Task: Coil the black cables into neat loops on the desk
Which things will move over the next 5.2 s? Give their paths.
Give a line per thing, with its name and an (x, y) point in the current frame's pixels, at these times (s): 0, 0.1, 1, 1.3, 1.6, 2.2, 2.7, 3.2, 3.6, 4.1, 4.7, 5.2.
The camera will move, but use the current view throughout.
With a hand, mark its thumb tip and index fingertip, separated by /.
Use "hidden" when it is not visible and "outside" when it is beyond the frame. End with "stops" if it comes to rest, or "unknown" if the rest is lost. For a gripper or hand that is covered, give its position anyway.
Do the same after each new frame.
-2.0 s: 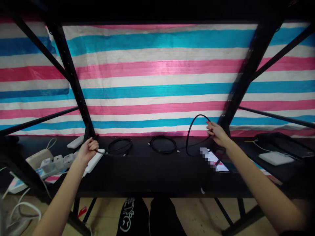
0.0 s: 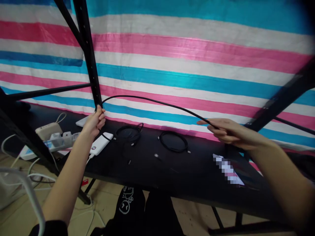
black cable with silver plugs: (154, 102) (153, 98) (168, 100) (179, 111) (187, 122) (160, 122) (136, 113) (136, 106) (144, 103) (149, 144) (168, 160) (167, 156)
left hand: (99, 106)/(104, 112) (90, 108)/(95, 112) (125, 140)/(124, 142) (145, 152)/(142, 151) (170, 158)/(159, 125) (139, 111)/(145, 119) (113, 111)/(125, 118) (110, 96)/(124, 99) (114, 103)/(128, 105) (119, 129)/(126, 137) (150, 158)/(144, 167) (170, 164)/(162, 159)

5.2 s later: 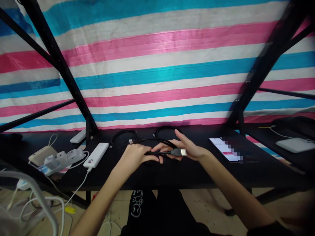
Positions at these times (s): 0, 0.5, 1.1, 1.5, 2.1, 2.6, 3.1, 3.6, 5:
black cable with silver plugs: (155, 152) (161, 149) (177, 160) (172, 134) (168, 133) stops
black cable with silver plugs: (124, 138) (124, 138) (124, 138) (124, 138) (124, 138) (125, 138) (135, 129) (169, 156) (162, 125)
left hand: (160, 159)/(153, 157) (149, 142)/(140, 131) (164, 143)/(166, 149) (163, 133)/(161, 129) (163, 132)/(163, 128) (136, 141)/(133, 142) (135, 133)/(139, 140) (168, 161)/(170, 165) (144, 154)/(135, 141)
right hand: (170, 133)/(158, 155) (169, 153)/(162, 155) (186, 138)/(181, 145) (179, 130)/(179, 125) (173, 128)/(171, 125) (185, 147)/(182, 146) (170, 157)/(166, 147) (172, 179)/(165, 170) (222, 93)/(201, 102)

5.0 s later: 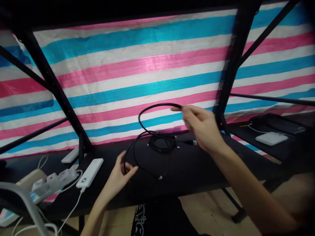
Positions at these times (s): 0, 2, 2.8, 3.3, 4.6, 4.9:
black cable with silver plugs: (148, 134) (135, 104) (115, 124) (109, 141) (159, 139) (149, 142)
left hand: (136, 164)/(128, 152) (77, 113)/(83, 126) (90, 90)/(105, 97) (58, 128)/(71, 129) (151, 161)/(140, 140) (133, 150)/(146, 138)
right hand: (181, 107)/(171, 114) (159, 63)/(154, 63) (127, 185)/(126, 162) (152, 156)/(151, 166) (165, 115)/(161, 119) (159, 114)/(157, 118)

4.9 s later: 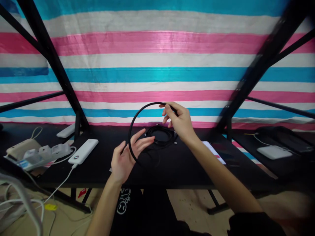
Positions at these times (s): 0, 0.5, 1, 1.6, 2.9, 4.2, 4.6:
black cable with silver plugs: (148, 134) (144, 142) (141, 161) (146, 156) (145, 160) (149, 137) (140, 137)
left hand: (127, 140)/(144, 129) (162, 158)/(164, 158) (160, 178)/(151, 173) (145, 160)/(137, 139) (146, 149)/(147, 148) (152, 157)/(149, 136) (123, 130)/(126, 151)
right hand: (165, 104)/(161, 108) (156, 125)/(155, 114) (159, 178)/(160, 166) (167, 159)/(160, 160) (158, 149)/(156, 130) (170, 125)/(167, 130) (159, 145)/(158, 141)

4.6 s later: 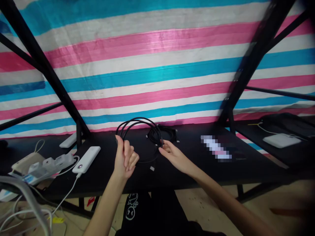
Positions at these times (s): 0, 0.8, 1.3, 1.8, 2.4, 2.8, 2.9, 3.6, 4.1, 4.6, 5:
black cable with silver plugs: (140, 140) (153, 163) (169, 169) (163, 132) (162, 134) (161, 136) (162, 136) (163, 144) (167, 157) (167, 132) (164, 129)
left hand: (121, 135)/(126, 156) (141, 161)/(134, 178) (162, 156)/(152, 166) (154, 127)/(152, 127) (152, 132)/(148, 132) (151, 137)/(148, 134) (151, 137)/(147, 134) (154, 133)/(154, 139) (164, 149)/(164, 149) (158, 131)/(158, 131) (155, 128)/(155, 126)
right hand: (160, 146)/(159, 142) (167, 150)/(164, 153) (172, 161)/(171, 165) (169, 124)/(168, 121) (171, 133)/(175, 129) (172, 133)/(171, 133) (171, 132)/(169, 132) (165, 137)/(162, 132) (174, 136)/(175, 146) (180, 124)/(180, 128) (177, 123)/(175, 128)

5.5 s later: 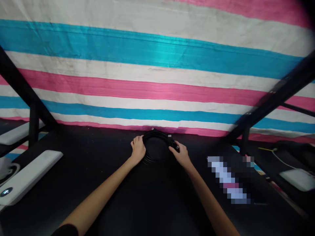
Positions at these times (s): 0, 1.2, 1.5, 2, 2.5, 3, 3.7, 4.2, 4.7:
black cable with silver plugs: (157, 147) (137, 149) stops
left hand: (141, 145)/(144, 137) (121, 147)/(120, 137) (108, 152)/(109, 148) (112, 156)/(115, 152) (113, 156)/(115, 152) (113, 157)/(115, 152) (113, 157)/(115, 152) (115, 155)/(116, 150) (139, 167)/(139, 161)
right hand: (171, 147)/(176, 142) (152, 148)/(155, 142) (165, 157)/(164, 154) (160, 163)/(158, 160) (161, 162)/(158, 160) (160, 162)/(158, 159) (160, 162)/(158, 160) (160, 163)/(158, 160) (163, 163)/(159, 160)

